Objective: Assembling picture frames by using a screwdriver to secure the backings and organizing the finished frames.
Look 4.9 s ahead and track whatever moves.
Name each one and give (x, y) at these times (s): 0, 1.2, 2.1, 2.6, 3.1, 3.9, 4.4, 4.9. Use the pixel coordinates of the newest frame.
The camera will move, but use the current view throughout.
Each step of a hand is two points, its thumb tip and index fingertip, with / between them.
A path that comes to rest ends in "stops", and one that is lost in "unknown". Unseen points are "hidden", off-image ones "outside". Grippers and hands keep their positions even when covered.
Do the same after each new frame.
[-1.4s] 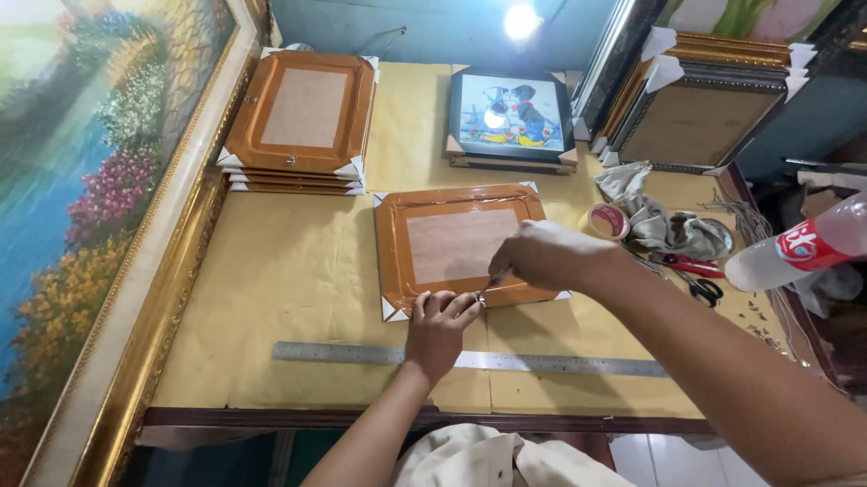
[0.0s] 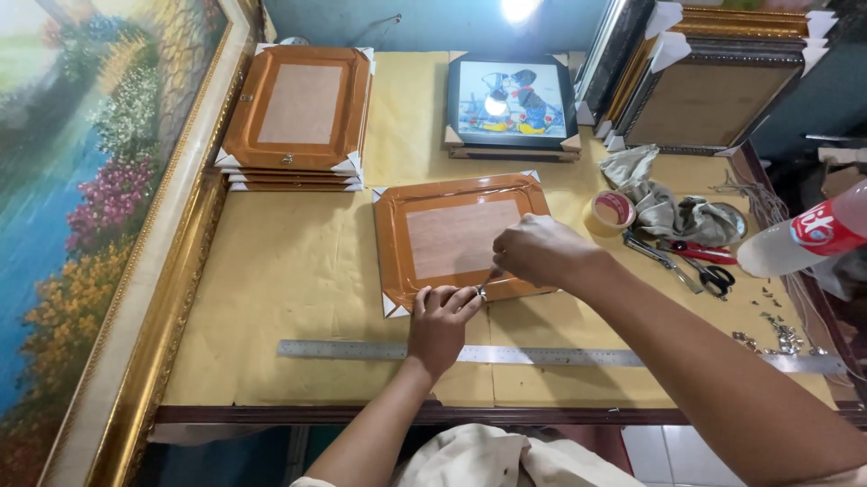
right hand: (498, 262)/(505, 268) (515, 271)/(511, 262) (512, 262)/(492, 270) (521, 262)/(488, 253) (487, 263)/(494, 239) (502, 264)/(481, 276) (512, 258)/(493, 261) (520, 269)/(484, 251)

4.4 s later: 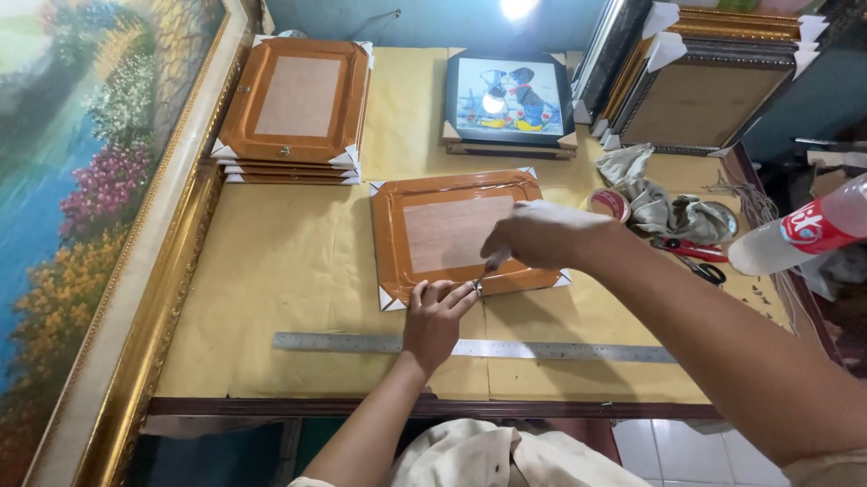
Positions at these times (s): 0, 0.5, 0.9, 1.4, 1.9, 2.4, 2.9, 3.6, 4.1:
right hand: (509, 250)/(490, 254) (518, 261)/(482, 243) (478, 254)/(493, 247) (501, 246)/(503, 254) (519, 250)/(505, 255) (505, 260)/(489, 271) (511, 260)/(494, 266) (510, 254)/(493, 262) (522, 250)/(495, 264)

